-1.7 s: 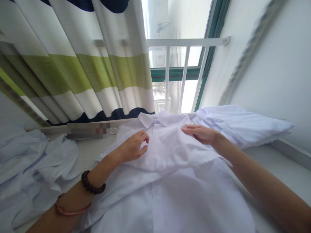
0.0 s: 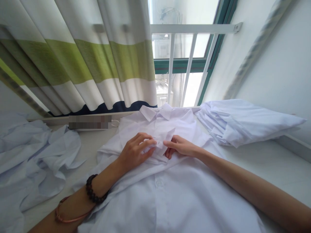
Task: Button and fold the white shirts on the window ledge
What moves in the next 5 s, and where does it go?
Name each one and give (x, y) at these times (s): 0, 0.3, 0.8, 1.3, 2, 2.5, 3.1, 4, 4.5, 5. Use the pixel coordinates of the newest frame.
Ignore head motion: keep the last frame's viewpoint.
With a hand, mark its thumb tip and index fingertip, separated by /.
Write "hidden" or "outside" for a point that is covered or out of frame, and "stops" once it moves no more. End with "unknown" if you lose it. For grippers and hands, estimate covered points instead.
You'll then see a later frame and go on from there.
left hand: (153, 148)/(155, 145) (152, 148)/(155, 146) (152, 145)/(151, 142) (157, 152)/(151, 150) (155, 144)/(152, 144) (157, 151)/(154, 146) (158, 151)/(156, 145) (158, 149)/(157, 147) (156, 149)/(156, 148) (154, 151)/(157, 153)
right hand: (161, 142)/(164, 152) (159, 149)/(162, 154) (160, 142)/(160, 141) (155, 154)/(156, 149) (160, 160)/(160, 159) (160, 147)/(170, 153) (159, 147)/(159, 151) (160, 149)/(161, 150) (159, 150)/(161, 149) (161, 150)/(164, 153)

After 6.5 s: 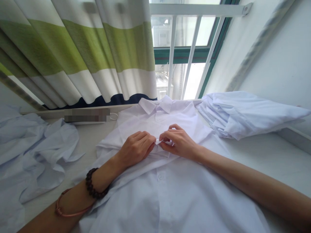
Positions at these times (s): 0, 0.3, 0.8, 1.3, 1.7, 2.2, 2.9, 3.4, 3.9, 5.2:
left hand: (154, 142)/(156, 143) (154, 142)/(156, 143) (155, 141)/(157, 139) (156, 143)/(156, 141) (157, 141)/(158, 144) (153, 136)/(159, 126) (126, 124)/(123, 126) (121, 135)/(118, 136) (119, 138)/(113, 131) (134, 136)/(129, 121)
right hand: (161, 142)/(161, 142) (161, 142)/(160, 143) (161, 140)/(160, 142) (163, 139)/(164, 143) (170, 139)/(166, 134) (227, 133)/(224, 130) (181, 149)/(173, 134) (128, 118)/(135, 115) (125, 114)/(127, 110) (148, 152)/(147, 134)

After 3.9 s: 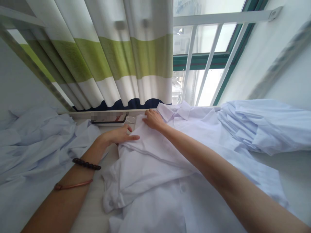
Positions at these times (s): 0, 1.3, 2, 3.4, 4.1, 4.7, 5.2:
white collared button-up shirt: (182, 175) (188, 176) (187, 173) (188, 173) (190, 178) (187, 175) (181, 172)
left hand: (139, 141)/(132, 132) (153, 140)/(146, 124) (152, 135)/(146, 123) (234, 175)/(230, 179) (210, 162)/(208, 147) (167, 120)/(163, 117) (163, 108)/(160, 107)
right hand: (144, 117)/(145, 114) (169, 157)/(166, 139) (199, 149)/(190, 140) (276, 180)/(245, 161) (233, 153)/(231, 150) (202, 134)/(199, 126) (192, 113)/(195, 109)

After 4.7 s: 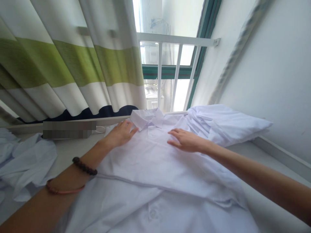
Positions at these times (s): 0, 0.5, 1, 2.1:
white collared button-up shirt: (155, 184) (154, 181) (152, 174) (149, 171)
left hand: (137, 129)/(135, 126) (136, 117)/(133, 116) (135, 106)/(132, 108) unknown
right hand: (168, 141)/(168, 133) (164, 120)/(167, 117) (154, 106)/(156, 107) (174, 144)/(171, 144)

